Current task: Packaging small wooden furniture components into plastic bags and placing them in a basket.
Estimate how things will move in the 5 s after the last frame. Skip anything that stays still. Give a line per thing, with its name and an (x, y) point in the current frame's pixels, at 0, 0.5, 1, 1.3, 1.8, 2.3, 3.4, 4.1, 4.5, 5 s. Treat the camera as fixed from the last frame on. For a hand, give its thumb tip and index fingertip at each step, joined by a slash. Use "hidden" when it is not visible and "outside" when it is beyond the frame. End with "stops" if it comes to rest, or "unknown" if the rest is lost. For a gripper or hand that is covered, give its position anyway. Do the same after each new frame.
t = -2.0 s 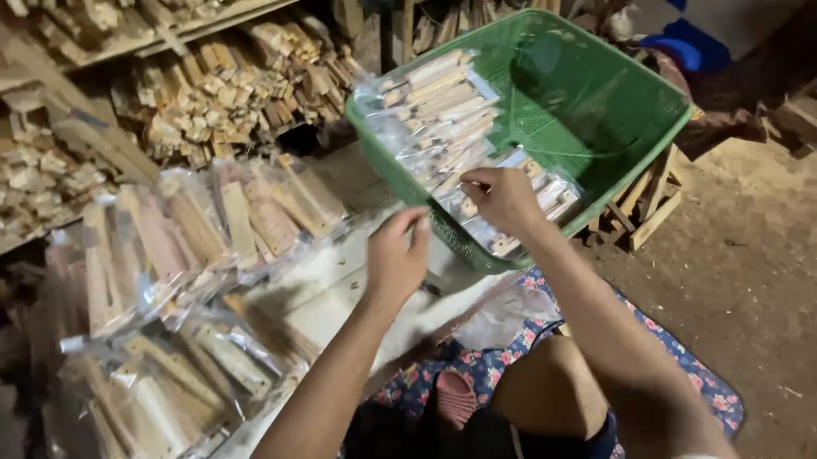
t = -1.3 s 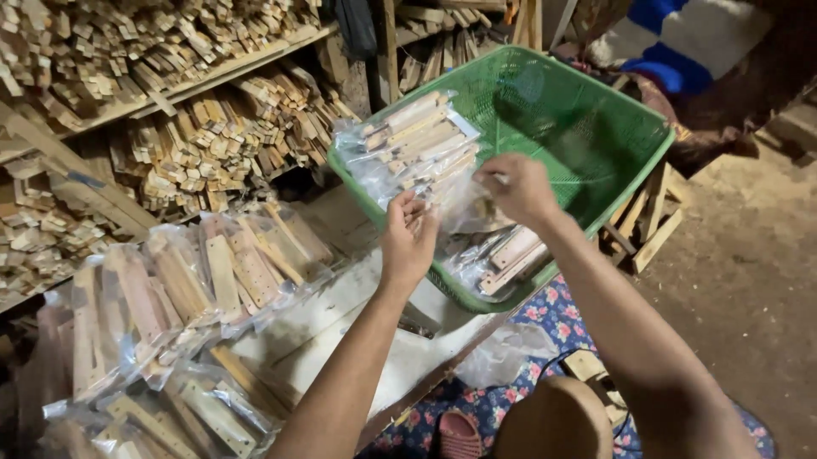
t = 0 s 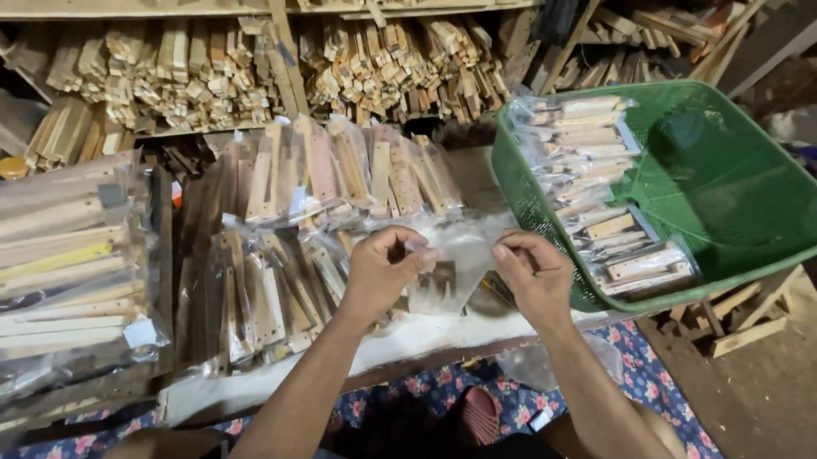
metal stapler with orange tips: (497, 289) (497, 289) (497, 289) (497, 289) hidden hidden hidden (500, 286) (486, 257) (475, 256)
left hand: (435, 253)/(424, 246) (448, 271)/(431, 213) (426, 243)/(445, 245) (441, 235)/(443, 225) (456, 250)/(465, 256) (465, 246)/(471, 245) (453, 242)/(448, 238) (440, 232)/(446, 229) (451, 240)/(459, 239) (456, 243)/(464, 235)
right hand: (494, 247)/(497, 244) (472, 251)/(464, 243) (494, 251)/(479, 251) (505, 247)/(501, 209) (478, 241)/(469, 240) (474, 245)/(471, 237) (453, 256)/(458, 252) (494, 284)/(497, 280) (488, 266)/(493, 236) (471, 264)/(473, 244)

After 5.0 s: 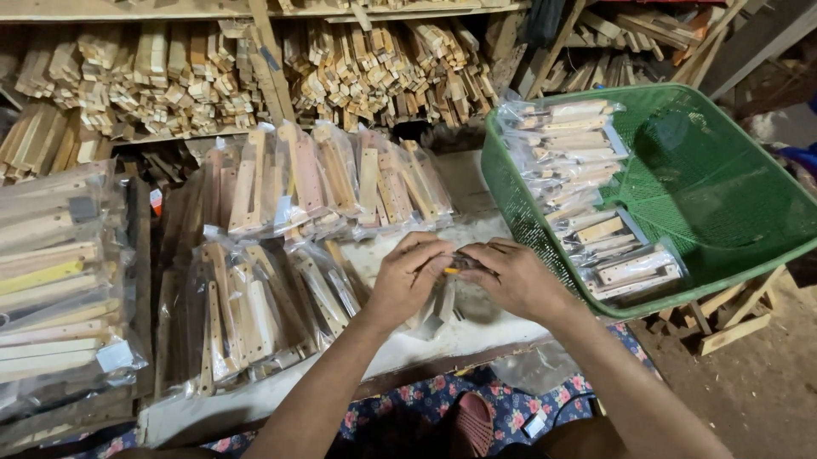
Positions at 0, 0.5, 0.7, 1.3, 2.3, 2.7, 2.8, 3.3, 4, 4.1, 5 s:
clear bag of wooden slats: (438, 300) (436, 285) (425, 308) (332, 310) (311, 293) stops
clear bag of wooden slats: (634, 273) (634, 273) (634, 273) (634, 273) (653, 268) (656, 258) (693, 248) (522, 275) (427, 305) (432, 300) (443, 286)
metal stapler with orange tips: (465, 264) (483, 250) (493, 283) (493, 294) stops
left hand: (445, 254)/(453, 245) (440, 294)/(427, 272) (421, 280)/(400, 297) (324, 285)/(299, 281) (610, 241)/(612, 236) (615, 226)/(616, 215) (657, 236)/(634, 207) (521, 202)/(516, 213) (420, 270)/(406, 261) (442, 292)/(429, 249) (431, 256)/(431, 246)
right hand: (461, 275)/(463, 254) (478, 259)/(483, 249) (492, 282)/(491, 264) (338, 324)/(341, 304) (578, 283)/(580, 269) (677, 238)/(673, 230) (736, 213)/(739, 207) (567, 226)/(580, 239) (446, 292)/(463, 245) (454, 278)/(457, 268) (506, 256)/(503, 225)

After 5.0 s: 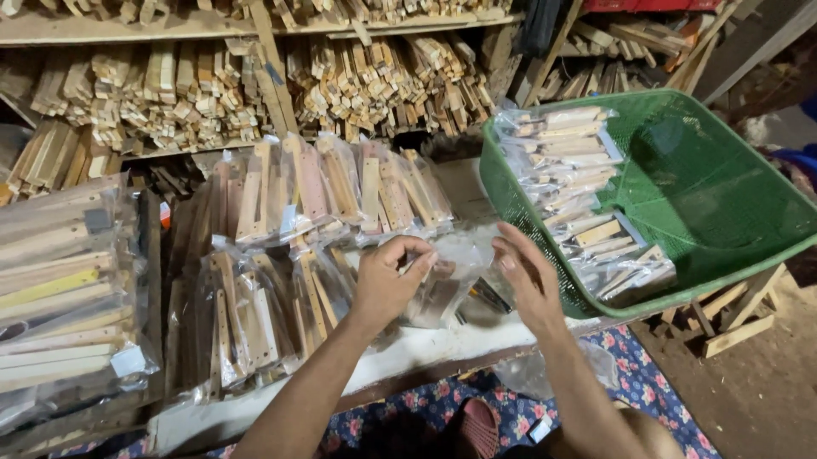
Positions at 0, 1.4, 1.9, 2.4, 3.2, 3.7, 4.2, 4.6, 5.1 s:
clear bag of wooden slats: (443, 286) (422, 295) (427, 290) (426, 292) (438, 309) (435, 313) (442, 308) (439, 281) (370, 317)
metal stapler with orange tips: (489, 296) (489, 296) (489, 296) (489, 296) (487, 272) (465, 276) (457, 270) (489, 268) (495, 302)
left hand: (432, 259)/(432, 249) (432, 262)/(436, 251) (424, 251)/(424, 254) (431, 250)/(434, 250) (440, 262)/(450, 257) (441, 262)/(451, 263) (460, 280)/(456, 264) (437, 292)/(422, 285) (377, 284)/(360, 311)
right hand: (504, 258)/(500, 228) (436, 269)/(429, 278) (427, 265)/(432, 265) (480, 241)/(474, 244) (468, 295)/(482, 259) (456, 296)/(457, 261) (466, 281)/(461, 266) (478, 267)/(490, 258) (425, 295)/(428, 282)

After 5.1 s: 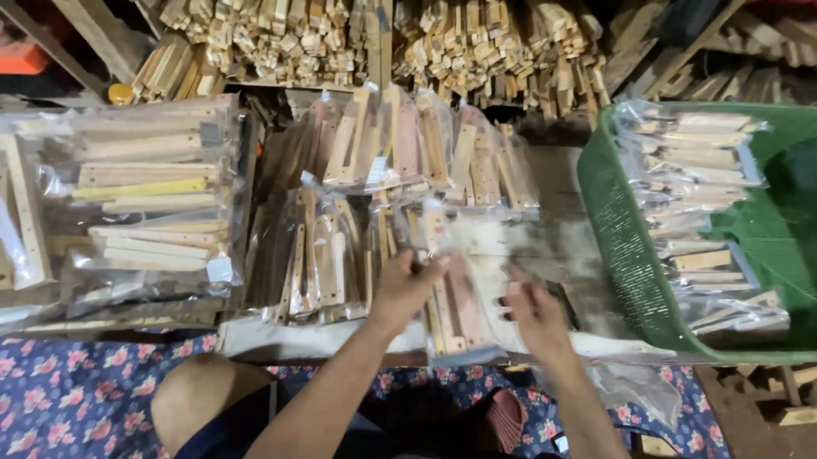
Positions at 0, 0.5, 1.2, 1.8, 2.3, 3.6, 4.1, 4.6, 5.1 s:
clear bag of wooden slats: (449, 291) (375, 256) (377, 241) stops
clear bag of wooden slats: (692, 125) (692, 125) (733, 121) (751, 83) (681, 262) (558, 343) (570, 319) (570, 297) (576, 310)
left hand: (463, 259)/(437, 281) (375, 237)/(340, 229) (679, 211)/(673, 189) (701, 153)/(693, 137) (631, 253)/(615, 241) (531, 305)/(548, 278) (551, 319)/(595, 269) (537, 274)/(539, 275) (525, 313)/(528, 302)
right hand: (504, 281)/(506, 269) (376, 277)/(379, 275) (693, 147)/(696, 135) (782, 84)/(780, 83) (707, 205)/(711, 233) (571, 330)/(589, 331) (591, 307)/(594, 313) (602, 316)/(631, 313) (591, 314)/(607, 319)

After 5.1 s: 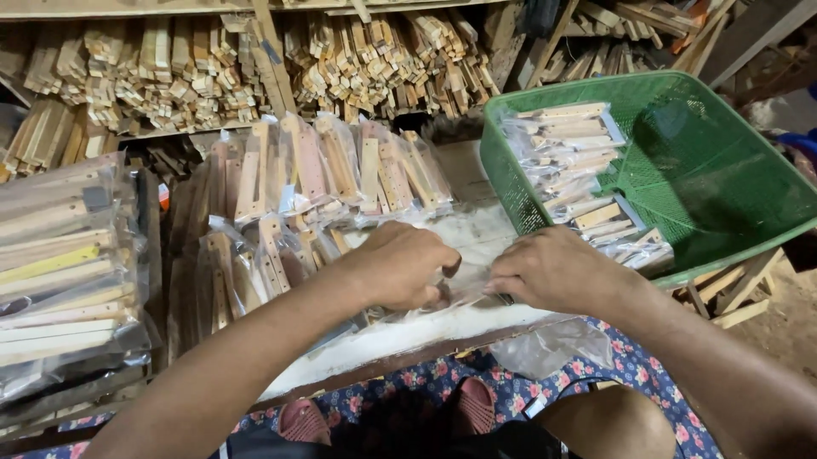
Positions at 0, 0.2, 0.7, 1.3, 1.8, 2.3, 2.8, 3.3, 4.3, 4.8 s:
clear bag of wooden slats: (462, 283) (455, 281) (450, 277) (454, 270) (453, 275) (448, 278) (455, 271) (444, 285) (444, 269) (456, 263)
metal stapler with orange tips: (503, 297) (503, 297) (503, 297) (503, 297) (503, 297) (503, 297) (503, 297) (503, 297) (503, 297) (508, 252)
left hand: (435, 298)/(437, 287) (424, 272)/(418, 273) (457, 280)/(439, 233) (438, 235)/(452, 231) (452, 249)/(449, 239) (457, 254)/(466, 262) (460, 251)/(466, 246) (456, 254)/(459, 252) (442, 228)/(444, 230) (457, 243)/(462, 242)
right hand: (488, 284)/(506, 285) (486, 280)/(514, 282) (487, 271)/(500, 269) (487, 252)/(486, 239) (526, 241)/(518, 205) (475, 254)/(471, 248) (474, 245)/(468, 239) (450, 269)/(445, 264) (479, 259)/(487, 245) (487, 267)/(503, 244)

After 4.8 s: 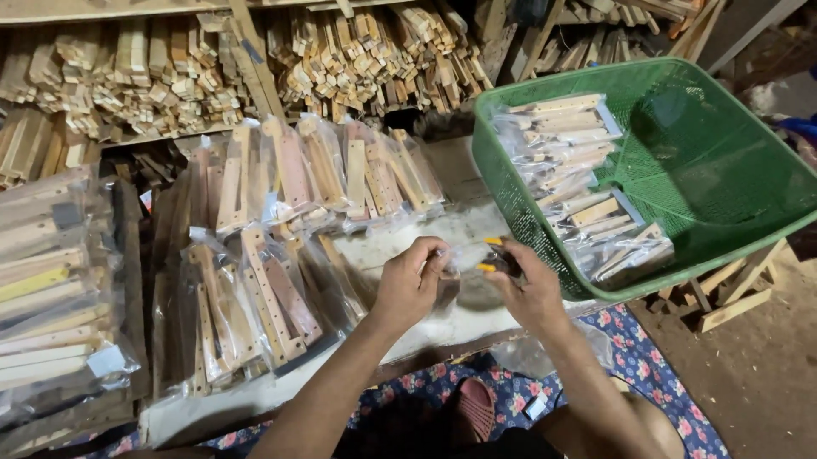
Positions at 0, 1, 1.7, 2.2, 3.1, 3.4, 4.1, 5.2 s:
clear bag of wooden slats: (443, 278) (448, 285) (418, 320) (409, 311) (386, 265) stops
clear bag of wooden slats: (633, 254) (633, 254) (633, 254) (633, 254) (633, 254) (633, 254) (613, 246) (472, 244)
metal stapler with orange tips: (500, 259) (465, 270) (493, 278) stops
left hand: (445, 255)/(449, 254) (468, 283)/(454, 260) (403, 267)/(391, 281) (391, 268)/(361, 270) (418, 261)/(427, 264) (473, 240)/(472, 231) (480, 264)/(486, 264) (482, 267)/(464, 254)
right hand: (479, 276)/(495, 251) (466, 277)/(467, 262) (489, 284)/(497, 268) (428, 304)/(433, 300) (428, 275)/(434, 242) (532, 237)/(535, 228) (658, 225)/(640, 219) (484, 275)/(505, 240)

